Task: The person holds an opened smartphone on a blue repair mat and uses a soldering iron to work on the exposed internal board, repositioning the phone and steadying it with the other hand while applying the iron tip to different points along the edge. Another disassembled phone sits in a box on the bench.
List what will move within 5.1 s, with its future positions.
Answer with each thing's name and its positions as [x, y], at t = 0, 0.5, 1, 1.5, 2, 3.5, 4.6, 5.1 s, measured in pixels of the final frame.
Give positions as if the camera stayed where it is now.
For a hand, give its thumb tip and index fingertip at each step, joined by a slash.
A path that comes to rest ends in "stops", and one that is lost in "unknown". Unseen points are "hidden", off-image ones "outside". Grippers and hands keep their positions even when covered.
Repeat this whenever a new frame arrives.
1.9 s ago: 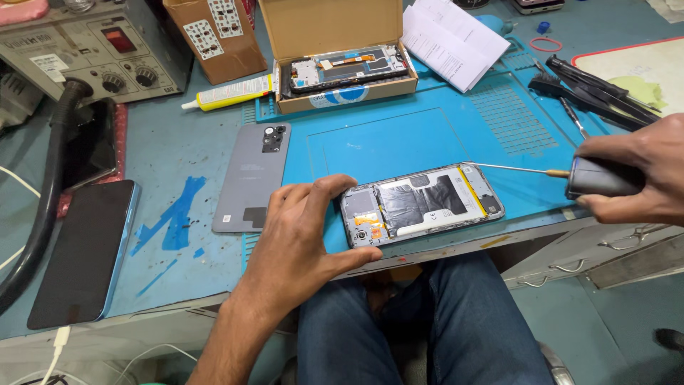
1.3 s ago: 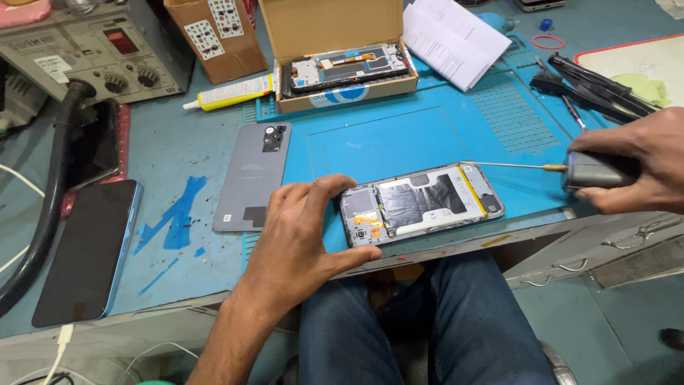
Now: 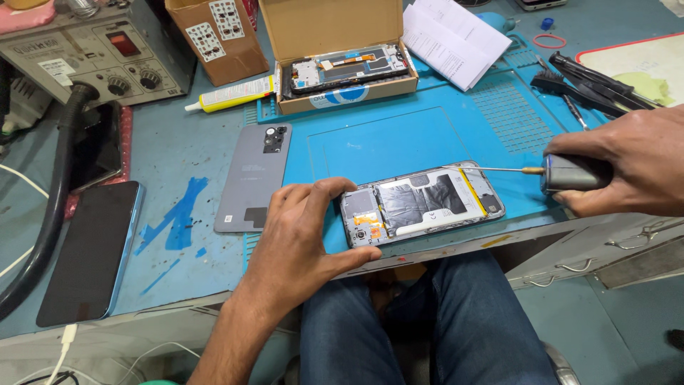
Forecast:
dark handheld iron tool with thin metal tip: [572, 173] [568, 175] [562, 173] [560, 175] [553, 176] [540, 198] [570, 218] [578, 221]
opened smartphone with exposed battery: [422, 204] [423, 206] [425, 207] [428, 209] [430, 210] [439, 209] stops
left hand: [375, 257]/[349, 187] [375, 257]/[349, 187] [376, 258]/[350, 189] [380, 259]/[352, 190] [380, 261]/[353, 193] [405, 265]/[370, 174] [417, 178]/[406, 172] [413, 178]/[395, 177]
right hand: [567, 203]/[557, 165] [565, 205]/[552, 169] [559, 204]/[547, 165] [557, 204]/[546, 166] [553, 206]/[544, 172] [531, 233]/[511, 187] [560, 251]/[535, 209] [566, 253]/[544, 212]

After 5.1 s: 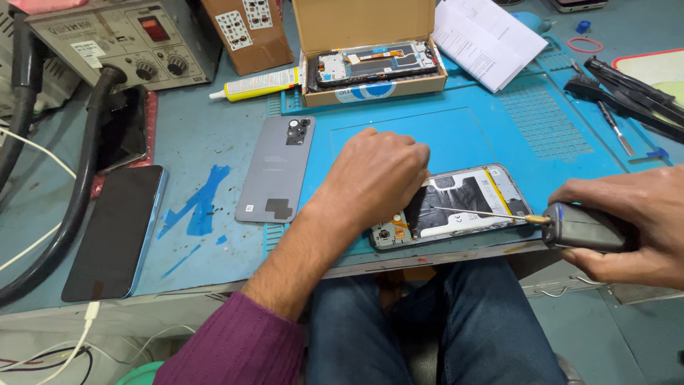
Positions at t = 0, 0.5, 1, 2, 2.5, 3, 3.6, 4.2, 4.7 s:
dark handheld iron tool with thin metal tip: [586, 229] [593, 231] [587, 228] [588, 231] [586, 231] [588, 235] [602, 278] [613, 272] [579, 191]
left hand: [424, 176]/[407, 173] [425, 183]/[410, 175] [424, 187]/[412, 172] [420, 164]/[403, 157] [415, 137]/[404, 142] [461, 203]/[445, 200] [440, 280]/[427, 277] [299, 257]/[302, 271] [217, 219]/[218, 209]
right hand: [571, 259]/[552, 217] [581, 259]/[562, 220] [574, 261]/[555, 214] [576, 263]/[559, 218] [575, 262]/[558, 217] [576, 268]/[555, 222] [615, 313]/[558, 253] [618, 310]/[567, 253] [571, 220]/[566, 183]

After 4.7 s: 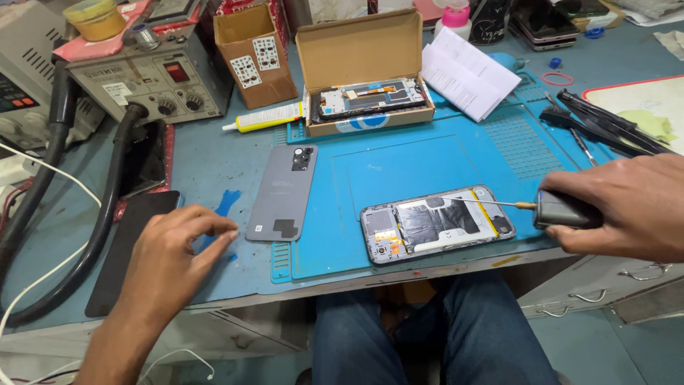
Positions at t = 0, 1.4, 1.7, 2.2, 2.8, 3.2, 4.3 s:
dark handheld iron tool with thin metal tip: [564, 210] [565, 200] [553, 201] [541, 201] [530, 226] [515, 253] [528, 296]
left hand: [229, 240]/[230, 231] [397, 281]/[375, 193] [399, 281]/[375, 192] [399, 282]/[373, 193] [395, 268]/[384, 197] [371, 259]/[374, 251] [367, 281]/[358, 276]
right hand: [560, 237]/[553, 203] [559, 229]/[550, 195] [548, 229]/[538, 193] [532, 230]/[528, 194] [524, 255]/[506, 212] [512, 284]/[488, 230] [534, 328]/[502, 261]

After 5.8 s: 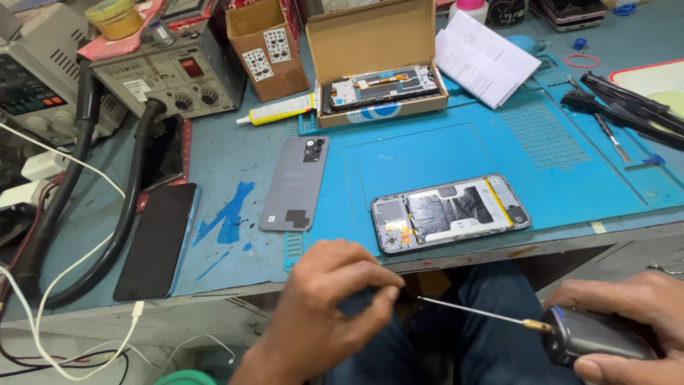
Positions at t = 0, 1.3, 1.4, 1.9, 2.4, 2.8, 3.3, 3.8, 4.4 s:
dark handheld iron tool with thin metal tip: [590, 339] [595, 368] [612, 363] [580, 366] [578, 343] [586, 331] [620, 314] [601, 303] [577, 305]
left hand: [393, 290]/[391, 284] [362, 339]/[358, 341] [359, 355]/[353, 353] [427, 343]/[425, 338] [404, 323]/[400, 320] [407, 303]/[398, 298] [362, 278]/[358, 278] [428, 294]/[433, 284] [390, 273]/[393, 266]
right hand: [588, 371]/[549, 320] [590, 371]/[554, 327] outside/[576, 323] outside/[540, 327] [574, 381]/[535, 311] [579, 370]/[542, 304] [596, 351]/[577, 281] [587, 341]/[562, 276] [567, 340]/[542, 288]

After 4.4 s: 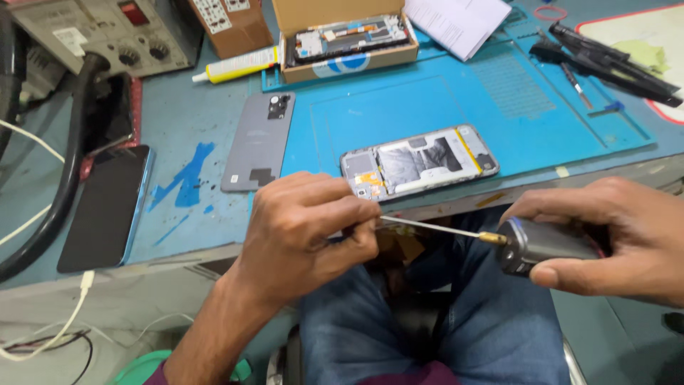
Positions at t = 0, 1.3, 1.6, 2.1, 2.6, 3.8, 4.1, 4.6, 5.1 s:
dark handheld iron tool with thin metal tip: [543, 248] [543, 248] [458, 270] [329, 275] hidden [267, 354] [276, 359] hidden hidden
left hand: [366, 223]/[369, 215] [189, 141]/[180, 129] [291, 195]/[284, 161] [406, 214]/[428, 205] [385, 242]/[393, 238] [373, 285]/[397, 289] [399, 300]/[421, 301] [426, 325]/[454, 349] [433, 340]/[460, 347]
right hand: [534, 280]/[511, 236] [534, 276]/[515, 227] [448, 287]/[445, 245] [473, 218]/[462, 190] [452, 229]/[448, 210] [545, 239]/[542, 229] [495, 259]/[478, 227] [483, 283]/[479, 273] [506, 288]/[489, 265]

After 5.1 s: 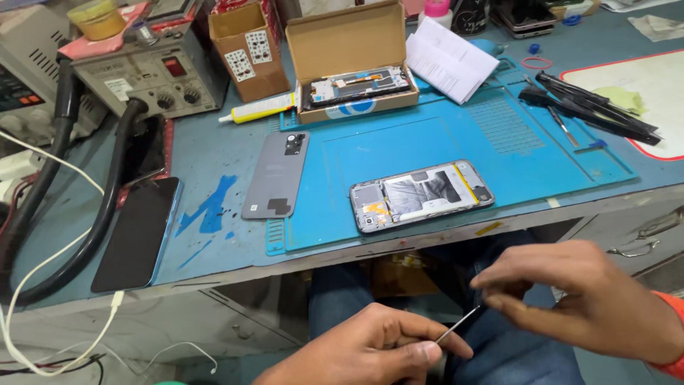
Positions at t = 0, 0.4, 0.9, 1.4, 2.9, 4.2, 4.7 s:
dark handheld iron tool with thin metal tip: hidden hidden hidden [450, 281] [614, 306] [624, 305] [604, 283]
opened smartphone with exposed battery: [421, 197] [421, 197] [421, 197] [421, 197] [424, 198] [428, 211] [427, 202]
left hand: [438, 354]/[465, 364] [446, 366]/[453, 355] [472, 276]/[483, 279] [415, 183]/[429, 177] [381, 253]/[365, 169] [386, 261]/[379, 192] [387, 247]/[379, 178]
right hand: [506, 310]/[490, 289] [498, 338]/[502, 333] [509, 236]/[510, 236] [482, 238]/[439, 217] [588, 261]/[574, 259] [569, 260]/[582, 263] [551, 230]/[565, 241]

